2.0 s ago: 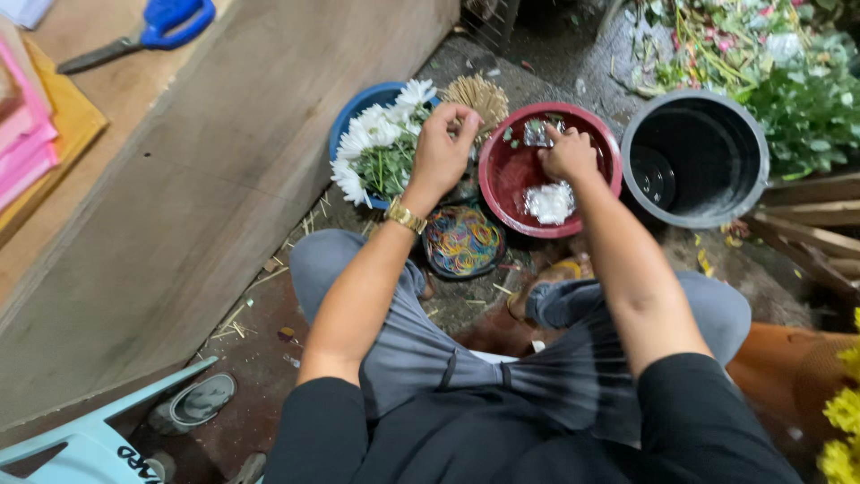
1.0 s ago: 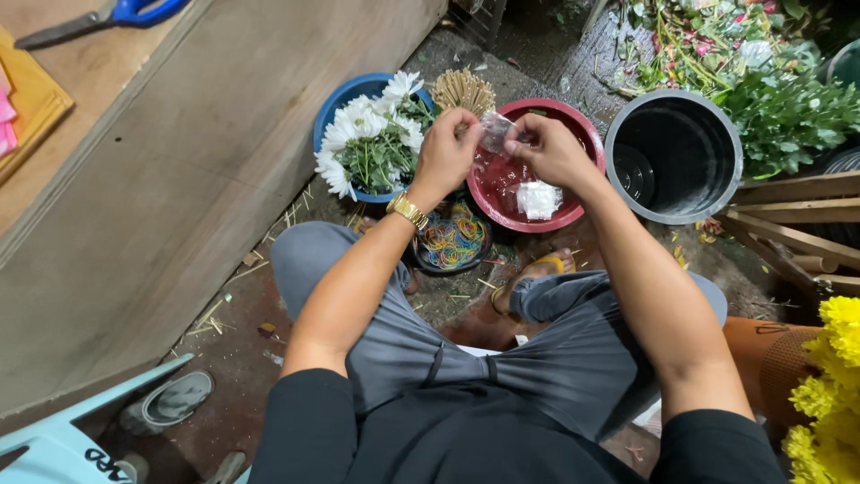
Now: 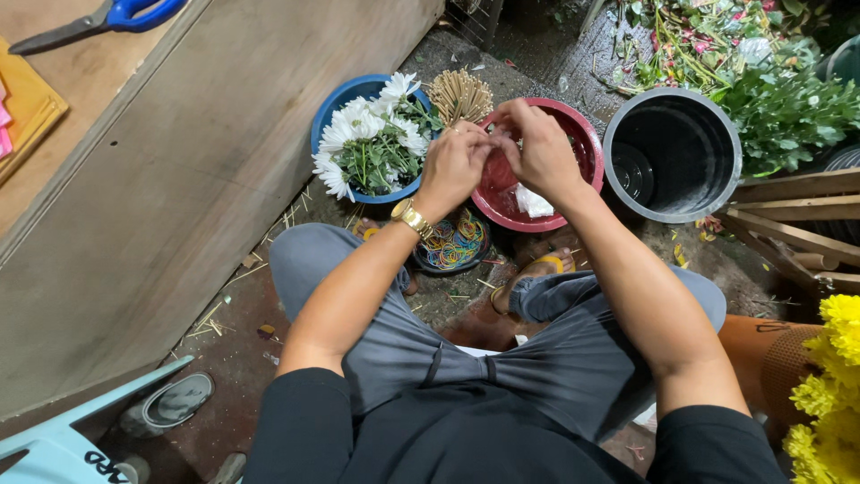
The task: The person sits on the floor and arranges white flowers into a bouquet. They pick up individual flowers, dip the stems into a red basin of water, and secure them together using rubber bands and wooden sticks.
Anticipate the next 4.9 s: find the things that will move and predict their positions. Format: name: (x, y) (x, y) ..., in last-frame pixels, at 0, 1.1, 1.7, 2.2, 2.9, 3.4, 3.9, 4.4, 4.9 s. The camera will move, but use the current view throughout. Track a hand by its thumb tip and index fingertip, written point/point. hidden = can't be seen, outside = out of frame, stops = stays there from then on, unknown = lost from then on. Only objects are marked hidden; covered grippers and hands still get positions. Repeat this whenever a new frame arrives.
small clear plastic bag: (489, 130) (494, 163) (496, 167) (498, 171) (498, 172) (473, 151) (442, 124) (402, 91) (375, 84)
left hand: (487, 149)/(491, 149) (403, 90)/(400, 81) (395, 87)/(398, 82) (398, 89)/(402, 89) (391, 89)/(396, 90) (404, 112)/(414, 99) (463, 142)/(478, 113) (429, 86)/(425, 84) (404, 74)/(400, 75)
right hand: (496, 140)/(496, 117) (483, 160)/(510, 163) (509, 167)/(516, 176) (504, 164)/(519, 175) (489, 165)/(517, 169) (492, 170)/(512, 176) (432, 138)/(482, 122) (459, 143)/(441, 149) (373, 176)/(385, 166)

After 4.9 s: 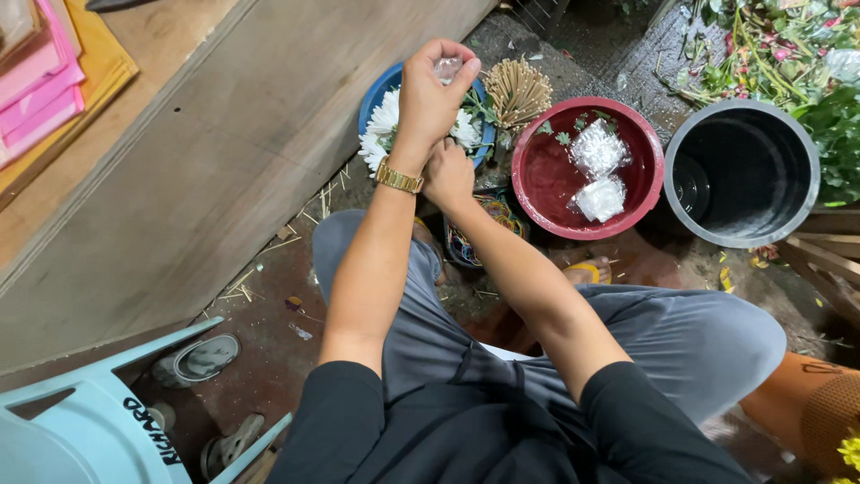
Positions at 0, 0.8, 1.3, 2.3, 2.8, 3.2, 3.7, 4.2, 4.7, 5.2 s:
small clear plastic bag: (446, 69) (428, 63) (444, 75) (529, 151) (476, 85) (488, 92) (417, 64) (423, 70) (454, 86) (484, 102)
bunch of white chrysanthemums: hidden (482, 59) (506, 72) (570, 86) (624, 53) (601, 62) (525, 63) (494, 73) (544, 89) (510, 70)
small white chrysanthemum stem: hidden hidden (497, 153) (488, 82) (482, 30) (508, 44) (479, 66) hidden hidden hidden
left hand: (478, 60)/(474, 62) (464, 52)/(457, 59) (475, 65)/(472, 70) (547, 105)/(554, 131) (515, 63)/(515, 61) (533, 82)/(529, 78) (452, 44)/(447, 41) (460, 48)/(457, 55) (550, 124)/(553, 103) (534, 94)/(525, 87)
right hand: (422, 162)/(434, 152) (487, 118)/(489, 109) (518, 126)/(519, 116) (584, 136)/(581, 126) (580, 120)/(588, 110) (564, 125)/(574, 117) (506, 115)/(506, 117) (483, 124)/(487, 121) (530, 147)/(536, 134) (537, 139)/(545, 125)

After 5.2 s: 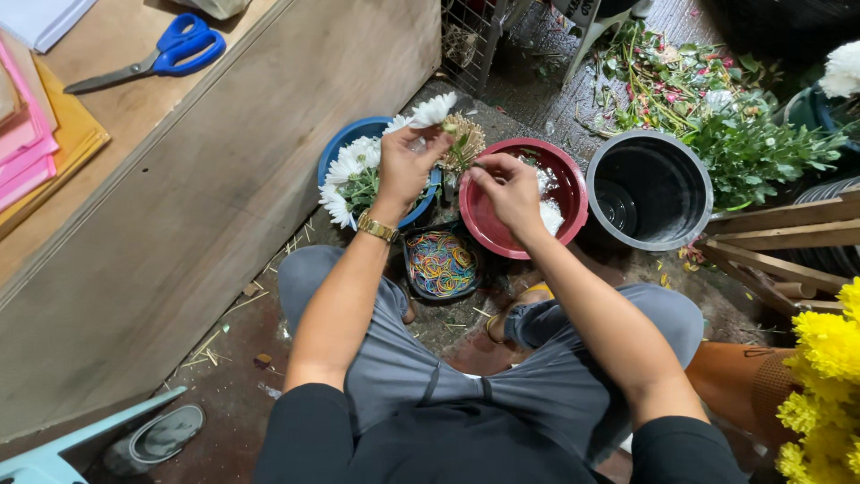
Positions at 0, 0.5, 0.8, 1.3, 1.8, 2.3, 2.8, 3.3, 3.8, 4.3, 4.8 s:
small clear plastic bag: (418, 144) (415, 143) (392, 137) (428, 153) (422, 148) (382, 142) (340, 135) (296, 128) (295, 125) hidden hidden
bunch of white chrysanthemums: (437, 118) (429, 115) (407, 105) (454, 126) (441, 121) (418, 111) (303, 89) (299, 93) (294, 86) (440, 99) (444, 101)
left hand: (457, 134)/(450, 129) (449, 129)/(443, 133) (425, 119)/(415, 121) (471, 144)/(460, 141) (464, 137)/(457, 142) (445, 131)/(441, 129) (329, 101)/(325, 102) (325, 103)/(323, 109) (319, 99)/(321, 106) (442, 135)/(435, 133) (454, 146)/(443, 139)
right hand: (468, 171)/(474, 160) (464, 183)/(453, 192) (487, 168)/(481, 165) (484, 168)/(486, 148) (491, 155)/(490, 160) (454, 187)/(457, 192) (492, 141)/(500, 129) (396, 208)/(396, 208) (387, 215)/(377, 206) (456, 171)/(455, 167) (457, 172)/(452, 171)

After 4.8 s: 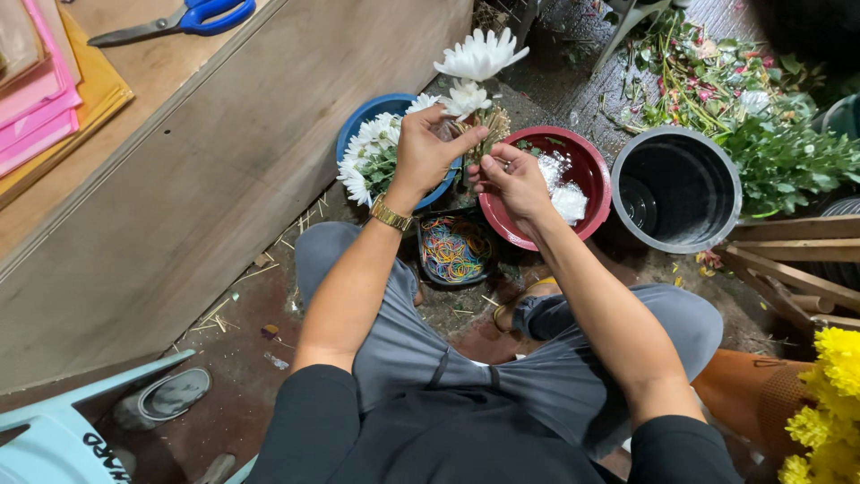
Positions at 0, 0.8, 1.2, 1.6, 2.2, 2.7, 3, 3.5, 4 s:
small clear plastic bag: hidden hidden hidden (345, 103) (341, 105) (339, 104) (398, 115) (457, 142) (459, 145)
bunch of white chrysanthemums: (476, 81) (466, 79) (452, 70) (437, 67) (417, 83) (403, 95) (487, 48) (477, 100) (479, 101)
left hand: (483, 129)/(473, 122) (456, 111)/(447, 109) (438, 102)/(429, 100) (384, 85)/(373, 87) (379, 82)/(371, 89) (370, 78)/(368, 88) (437, 104)/(433, 100) (502, 143)/(489, 129) (506, 142)/(475, 159)
right hand: (481, 157)/(476, 155) (485, 153)/(482, 153) (455, 137)/(456, 131) (433, 137)/(432, 133) (407, 168)/(411, 166) (430, 140)/(428, 139) (481, 122)/(482, 121) (488, 164)/(481, 162) (493, 153)/(492, 148)

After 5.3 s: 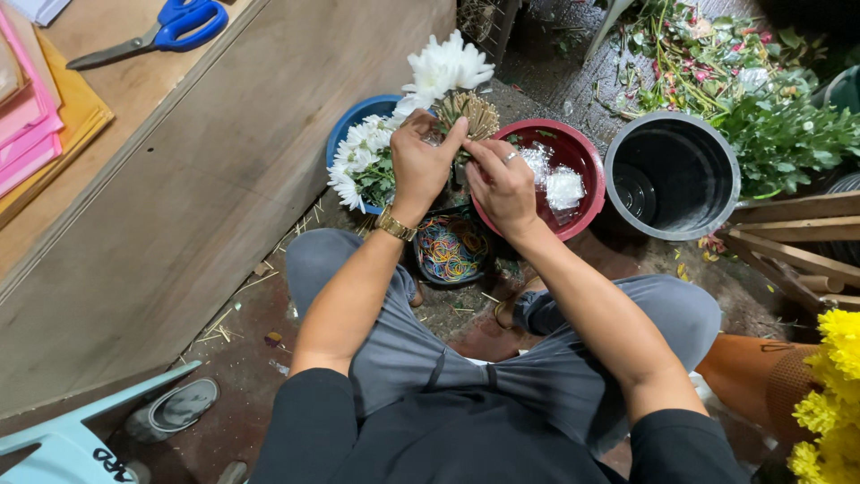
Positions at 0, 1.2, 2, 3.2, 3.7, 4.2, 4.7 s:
small clear plastic bag: hidden (433, 142) (434, 142) (434, 139) (378, 124) (317, 108) (316, 108)
bunch of white chrysanthemums: (446, 83) (436, 86) (431, 96) (444, 82) (433, 85) (290, 56) (285, 56)
left hand: (460, 123)/(446, 142) (469, 133)/(462, 136) (482, 131)/(467, 142) (469, 131)/(462, 130) (470, 134)/(454, 129) (347, 85)/(344, 85) (341, 84)/(342, 87)
right hand: (470, 158)/(465, 145) (470, 154)/(472, 144) (485, 141)/(486, 129) (463, 158)/(462, 145) (464, 153)/(464, 142) (399, 196)/(409, 192) (410, 175)/(419, 160)

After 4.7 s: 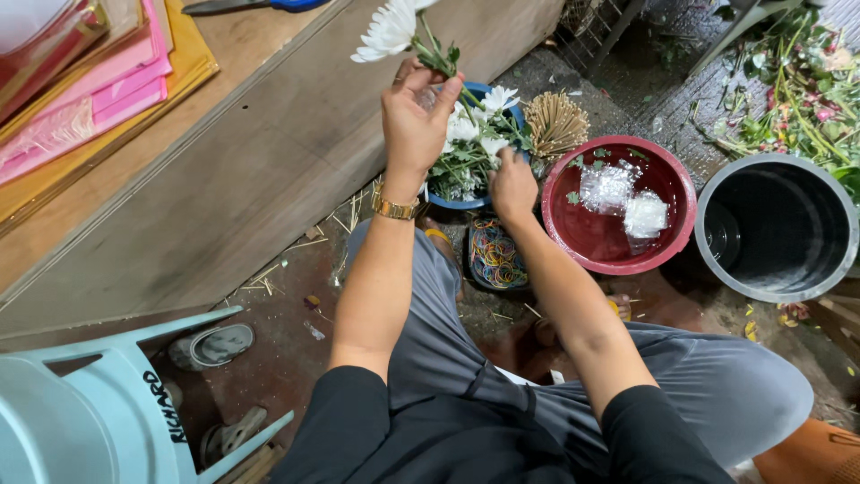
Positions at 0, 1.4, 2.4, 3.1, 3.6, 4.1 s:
bunch of white chrysanthemums: (410, 36) (424, 35) (423, 42) (429, 47) (429, 41) (558, 91)
small white chrysanthemum stem: hidden hidden hidden (444, 196) (471, 233) (471, 233)
left hand: (462, 77)/(458, 78) (460, 83)/(453, 91) (462, 86)/(458, 92) (468, 88)/(464, 93) (469, 86)/(461, 92) (573, 148)/(566, 137)
right hand: (487, 173)/(500, 158) (486, 158)/(490, 157) (483, 141)/(479, 132) (477, 169)/(477, 170) (558, 151)/(561, 138) (580, 169)/(592, 153)

